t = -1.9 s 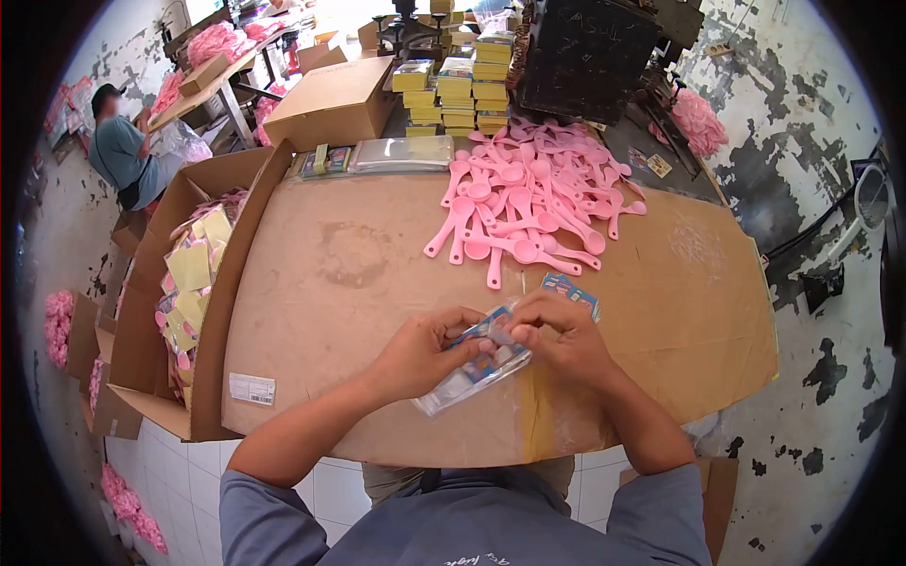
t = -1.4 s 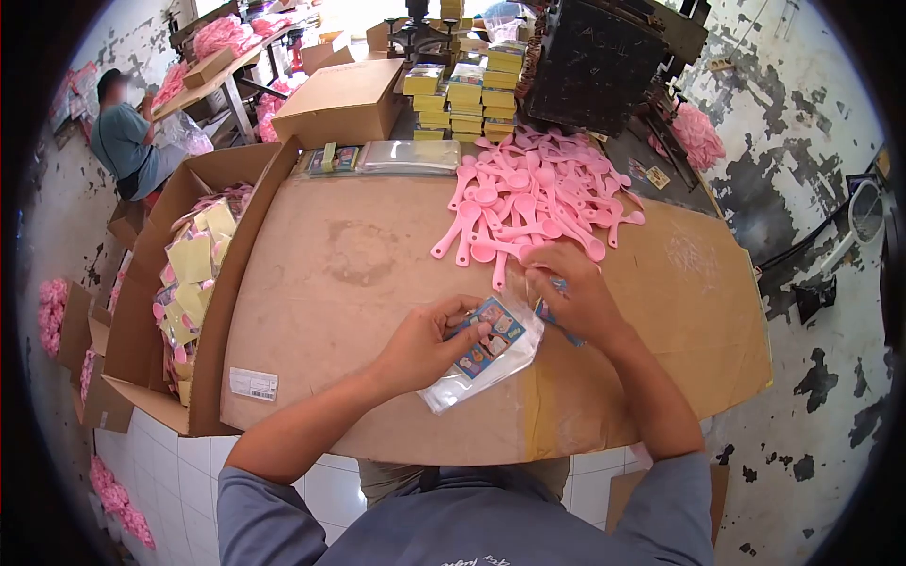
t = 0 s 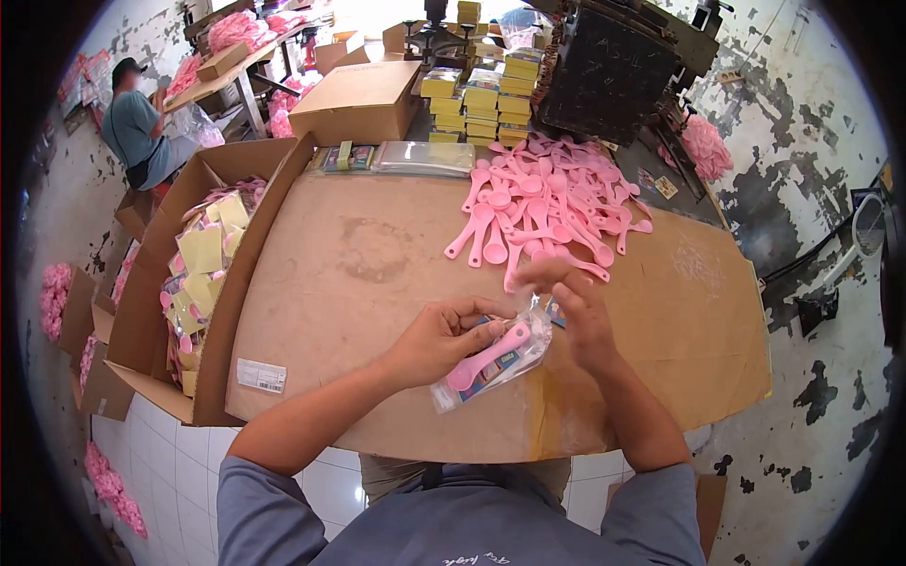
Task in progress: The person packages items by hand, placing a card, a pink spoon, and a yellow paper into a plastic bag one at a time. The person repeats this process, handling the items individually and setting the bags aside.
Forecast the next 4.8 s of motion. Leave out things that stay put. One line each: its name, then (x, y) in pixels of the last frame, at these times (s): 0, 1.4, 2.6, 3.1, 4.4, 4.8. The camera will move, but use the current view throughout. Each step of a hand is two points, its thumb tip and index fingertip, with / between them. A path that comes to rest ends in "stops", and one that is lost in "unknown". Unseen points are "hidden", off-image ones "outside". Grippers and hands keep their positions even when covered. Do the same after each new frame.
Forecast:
clear plastic bag: (490, 359) (491, 368) (500, 379) (501, 361) (505, 351) (508, 347)
blue picture card with yellow back: (490, 366) (494, 377) (499, 392) (501, 365) (506, 358) (509, 353)
left hand: (501, 326)/(512, 317) (496, 340)/(505, 296) (503, 356)/(519, 307) (498, 334)/(511, 291) (467, 286)/(477, 287) (455, 289)/(472, 299)
right hand: (549, 294)/(526, 268) (516, 309)/(524, 295) (525, 326)/(533, 313) (692, 270)/(685, 261) (525, 347)/(516, 321) (531, 343)/(520, 322)

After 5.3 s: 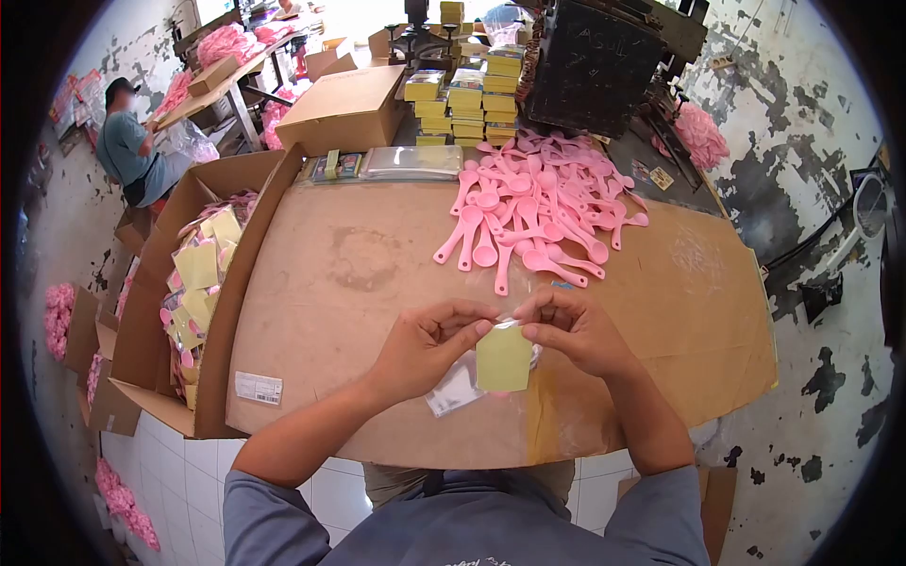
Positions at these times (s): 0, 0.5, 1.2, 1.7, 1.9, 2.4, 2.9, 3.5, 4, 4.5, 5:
clear plastic bag: (503, 355) (501, 353) (500, 342) (447, 256) (203, 188) hidden hidden hidden hidden hidden hidden
blue picture card with yellow back: (503, 358) (501, 354) (500, 341) (446, 253) (200, 194) hidden hidden hidden hidden hidden hidden
pink plastic spoon: hidden hidden (497, 381) (474, 300) (213, 154) hidden hidden hidden hidden hidden hidden
blue picture card with yellow back: (563, 286) (563, 286) (563, 286) (563, 286) (563, 286) (570, 304) (533, 325) (521, 320) (480, 359) (471, 350) (464, 356)
pink plastic spoon: (553, 267) (553, 267) (553, 267) (553, 267) (553, 267) (553, 267) (553, 267) (553, 267) (553, 267) (541, 268) (518, 316)
left hand: (484, 328)/(495, 309) (474, 327)/(487, 312) (474, 323)/(483, 307) (410, 267)/(418, 254) (247, 221)/(273, 184) (483, 341)/(474, 324) (455, 298)/(463, 287) (485, 332)/(490, 331) (488, 337)/(493, 334) (484, 326)/(487, 318) (482, 327)/(487, 317)
right hand: (525, 335)/(517, 317) (532, 324)/(521, 313) (523, 335)/(512, 307) (563, 290)/(559, 266) (585, 296)/(587, 274) (592, 306)/(593, 289) (546, 325)/(539, 307) (548, 315)/(540, 291) (519, 338)/(512, 325) (558, 285)/(552, 264) (547, 320)/(529, 303)

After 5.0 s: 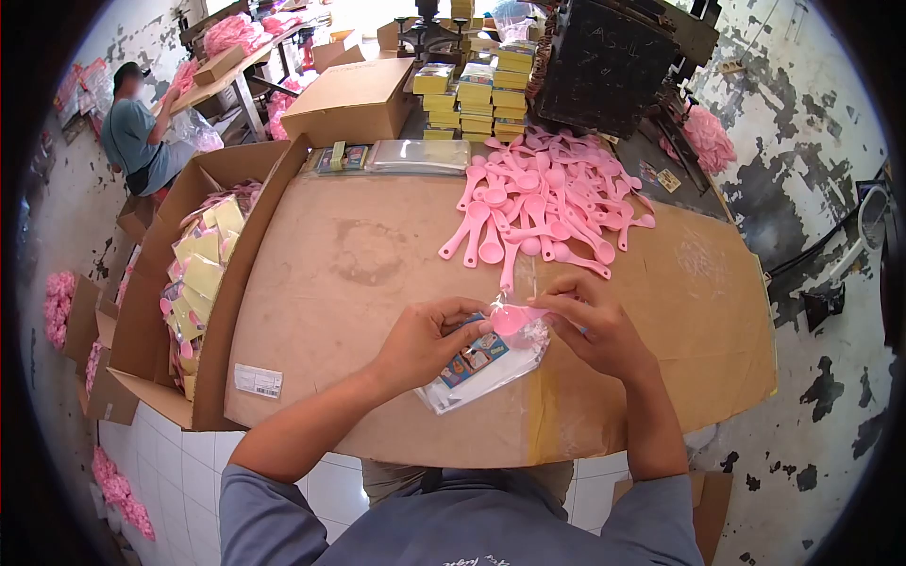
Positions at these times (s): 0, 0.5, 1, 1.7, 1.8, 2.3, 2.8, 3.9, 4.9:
clear plastic bag: (467, 357) (468, 386) (496, 366) (477, 382) (478, 384) (474, 386) (467, 373) (505, 349) (502, 355)
blue picture card with yellow back: (470, 355) (463, 398) (494, 372) (475, 393) (476, 396) (469, 402) (465, 379) (506, 352) (503, 357)
pink plastic spoon: (525, 316) (470, 383) (521, 365) hidden hidden hidden hidden hidden hidden
left hand: (487, 325)/(492, 315) (498, 349)/(510, 343) (490, 351)/(511, 315) (490, 354)/(493, 305) (491, 358)/(496, 313) (495, 367)/(505, 315) (487, 340)/(495, 301) (474, 326)/(482, 313) (479, 325)/(482, 310)
right hand: (553, 320)/(536, 302) (536, 357)/(510, 299) (547, 341)/(542, 330) (510, 325)/(502, 304) (503, 325)/(497, 304) (510, 311)/(517, 295) (720, 271)/(725, 249) (539, 323)/(531, 313) (534, 329)/(529, 316)

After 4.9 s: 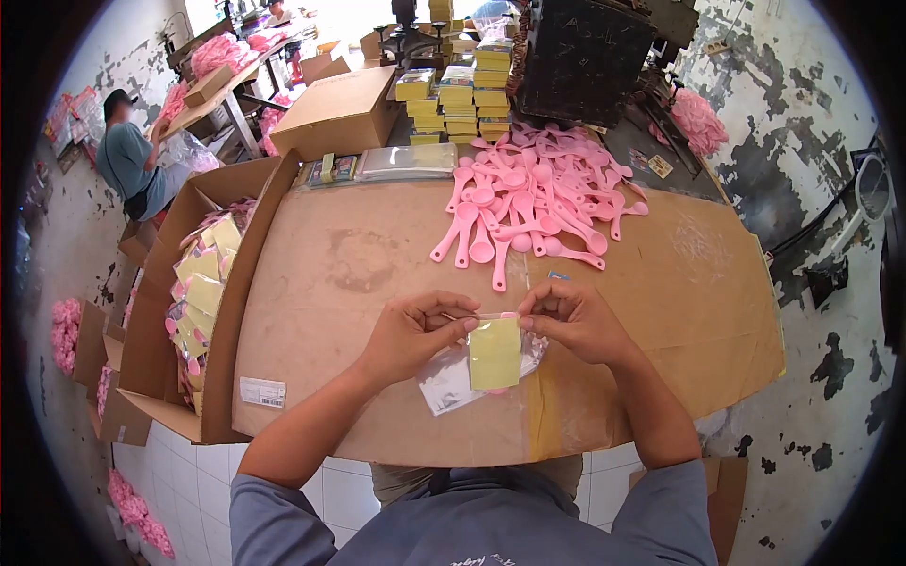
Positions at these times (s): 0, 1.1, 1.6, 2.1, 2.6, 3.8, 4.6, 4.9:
clear plastic bag: hidden (479, 363) (483, 359) (461, 347) (461, 353) (463, 361) (469, 368) (474, 365)
blue picture card with yellow back: (559, 277) (565, 303) (556, 294) (523, 366) (536, 295) (466, 357) (469, 368) (470, 378)
pink plastic spoon: (573, 253) (573, 253) (573, 253) (573, 253) (573, 253) (570, 253) (519, 328) (507, 340)
left hand: (470, 324)/(473, 309) (443, 292)/(442, 271) (484, 338)/(479, 323) (457, 314)/(456, 304) (476, 320)/(481, 323) (475, 325)/(482, 319) (481, 336)/(486, 325) (490, 343)/(498, 335)
right hand: (525, 324)/(520, 312) (584, 306)/(585, 283) (581, 311)/(577, 303) (544, 350)/(531, 347) (557, 287)/(556, 270) (593, 262)/(595, 252) (548, 302)/(551, 299) (526, 334)/(504, 280)

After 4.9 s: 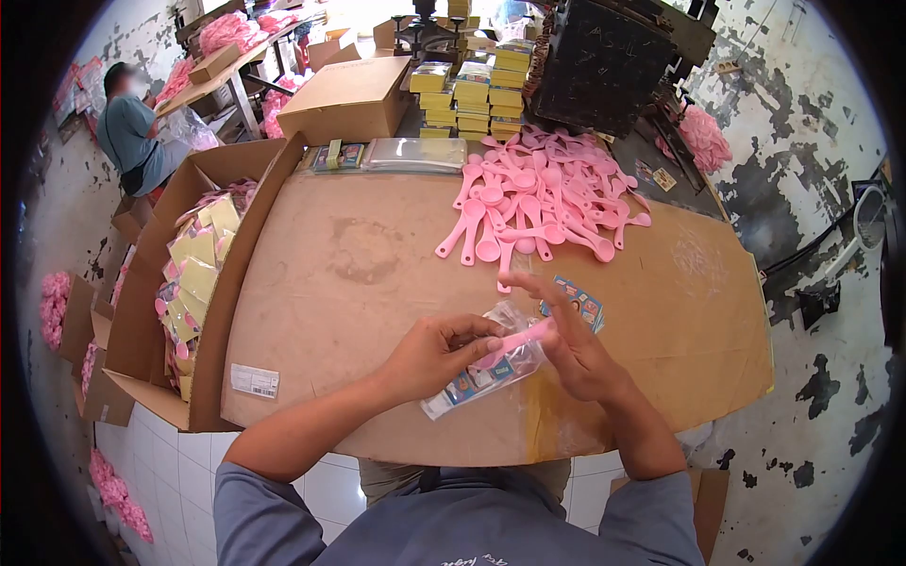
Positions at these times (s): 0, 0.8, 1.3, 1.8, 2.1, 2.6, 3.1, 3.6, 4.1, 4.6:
clear plastic bag: (478, 365) (525, 422) (539, 401) (557, 309) (502, 344) (469, 379) (467, 380) (471, 385) (463, 368) (481, 366)
blue picture card with yellow back: (474, 378) (520, 424) (539, 403) (553, 312) (498, 351) (469, 390) (466, 392) (469, 398) (463, 372) (481, 372)
pink plastic spoon: (515, 341) (518, 414) (539, 401) (558, 305) (524, 353) hidden hidden hidden hidden hidden
left hand: (497, 343)/(503, 335) (506, 393)/(520, 363) (518, 415)/(525, 405) (496, 329)/(508, 299) (511, 367)/(509, 292) (496, 345)/(492, 290) (493, 356)/(486, 286) (493, 359)/(492, 306) (485, 329)/(487, 291) (482, 319)/(487, 312)
right hand: (539, 337)/(518, 282) (548, 332)/(543, 325) (591, 331)/(588, 312) (597, 291)/(599, 263) (530, 321)/(525, 293) (507, 320)/(504, 304) (501, 317)/(499, 302) (503, 313)/(510, 292) (714, 260)/(715, 242) (519, 342)/(510, 303)

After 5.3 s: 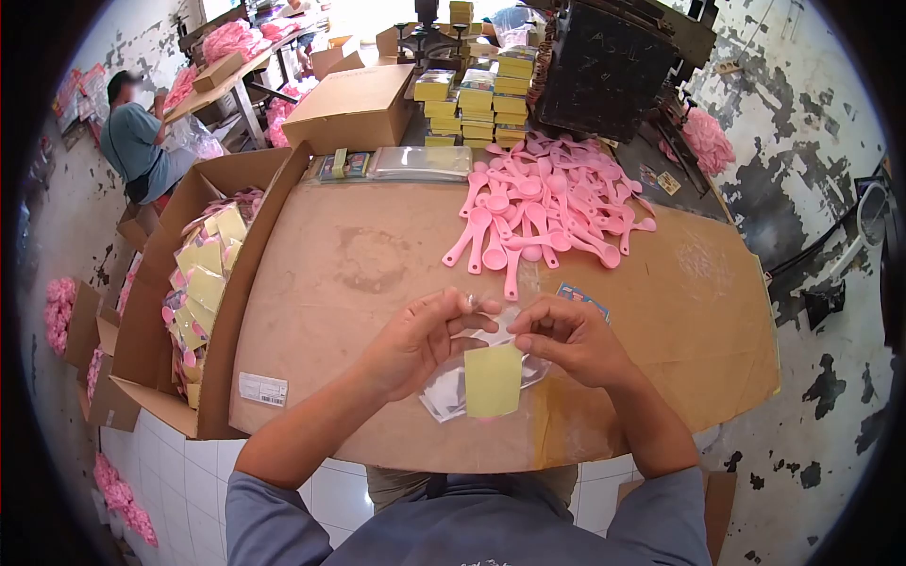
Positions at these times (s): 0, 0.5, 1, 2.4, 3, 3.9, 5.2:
clear plastic bag: (493, 372) (500, 355) (508, 360) (500, 341) (237, 208) hidden hidden
blue picture card with yellow back: (493, 381) (500, 357) (507, 364) (500, 341) (232, 215) hidden hidden
blue picture card with yellow back: (582, 300) (582, 300) (582, 300) (582, 300) (582, 300) (577, 296) (534, 330)
left hand: (446, 294)/(476, 308) (483, 323)/(490, 316) (475, 334)/(488, 321) (481, 323)/(482, 298) (308, 232)/(332, 206) (484, 339)/(475, 326) (493, 348)/(492, 312)
right hand: (522, 342)/(512, 328) (532, 331)/(524, 322) (538, 327)/(528, 319) (524, 345)/(514, 325) (602, 287)/(602, 266) (588, 306)/(588, 296) (549, 326)/(543, 296)

